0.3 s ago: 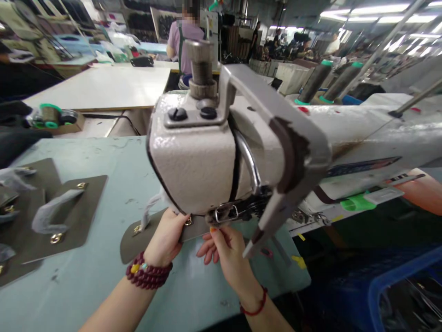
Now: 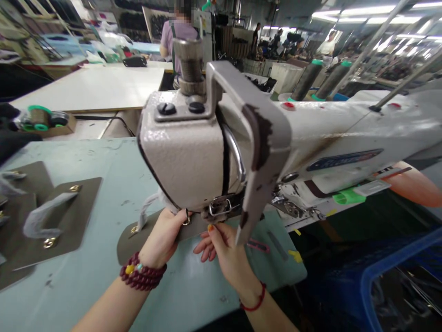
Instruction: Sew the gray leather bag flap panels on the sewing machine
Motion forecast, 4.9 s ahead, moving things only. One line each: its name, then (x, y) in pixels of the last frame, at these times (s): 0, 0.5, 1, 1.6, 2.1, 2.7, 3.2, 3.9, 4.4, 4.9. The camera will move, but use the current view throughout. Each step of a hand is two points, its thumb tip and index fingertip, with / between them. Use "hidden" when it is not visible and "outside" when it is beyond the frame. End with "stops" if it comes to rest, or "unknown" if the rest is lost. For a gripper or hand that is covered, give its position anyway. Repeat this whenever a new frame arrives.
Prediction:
gray leather flap panel with wrapped handle: (193, 224) (191, 226) (189, 223) (187, 220) (171, 199) (163, 232) (174, 244) stops
gray leather flap panel with wrapped handle: (139, 237) (139, 237) (139, 237) (139, 237) (139, 237) (139, 237) (139, 237) (106, 223) hidden hidden
pink thread snips: (257, 245) (257, 245) (257, 245) (257, 245) (257, 245) (257, 245) (248, 242) (215, 237) (224, 254) (257, 242)
left hand: (198, 208)/(200, 204) (200, 223)/(193, 235) (200, 222)/(192, 232) (197, 218)/(192, 226) (197, 220)/(195, 230) (208, 231)/(213, 244) (222, 281)/(227, 286) (81, 204)/(81, 201) unknown
right hand: (211, 223)/(201, 238) (209, 224)/(202, 237) (209, 221)/(197, 238) (203, 218)/(190, 240) (204, 220)/(198, 240) (210, 219)/(217, 240) (250, 240)/(249, 234) (219, 241)/(220, 238) (228, 256)/(227, 263) (233, 242)/(226, 236)

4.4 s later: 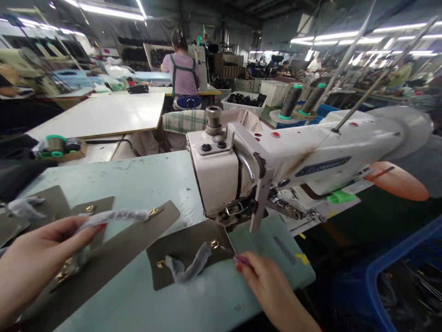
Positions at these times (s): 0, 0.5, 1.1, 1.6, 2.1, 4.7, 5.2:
gray leather flap panel with wrapped handle: (189, 252) (192, 250) (158, 267) (162, 261) (169, 252) (179, 242) (179, 245)
pink thread snips: (236, 256) (265, 245) stops
right hand: (240, 259)/(239, 266) (243, 246)/(235, 241) (224, 240)/(223, 257) (223, 228)/(220, 245) (231, 235)/(221, 249) (219, 223)/(220, 242) (221, 226)/(219, 240)

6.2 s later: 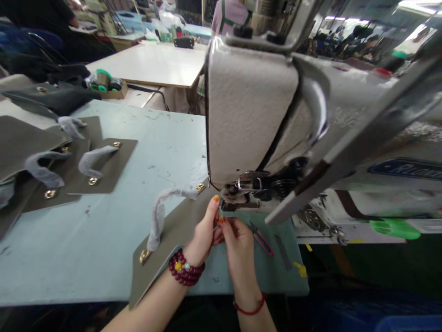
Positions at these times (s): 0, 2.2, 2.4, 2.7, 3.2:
gray leather flap panel with wrapped handle: (176, 235) (211, 251) (214, 260) (212, 259) (212, 243)
left hand: (218, 199)/(217, 221) (202, 236)/(203, 217) unknown
right hand: (221, 217)/(217, 230) (227, 244)/(216, 257) (227, 252)/(220, 273) (226, 252)/(220, 272) (224, 231)/(222, 250)

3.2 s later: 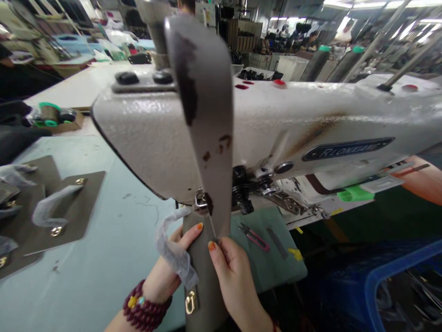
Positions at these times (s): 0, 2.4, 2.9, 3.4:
gray leather flap panel with wrapped handle: (202, 258) (179, 220) (178, 218) (190, 234)
right hand: (212, 243)/(214, 262) (199, 212)/(192, 231) (194, 214)/(190, 234) (206, 226)/(206, 245)

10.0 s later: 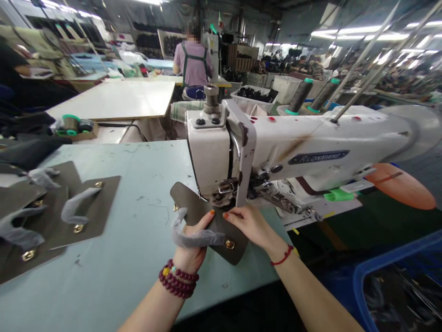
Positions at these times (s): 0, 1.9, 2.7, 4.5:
gray leather flap panel with wrapped handle: (209, 222) (197, 215) (196, 217) (184, 222)
right hand: (225, 214)/(227, 227) (216, 219)/(215, 237) (217, 220)/(213, 241) (225, 219)/(226, 233)

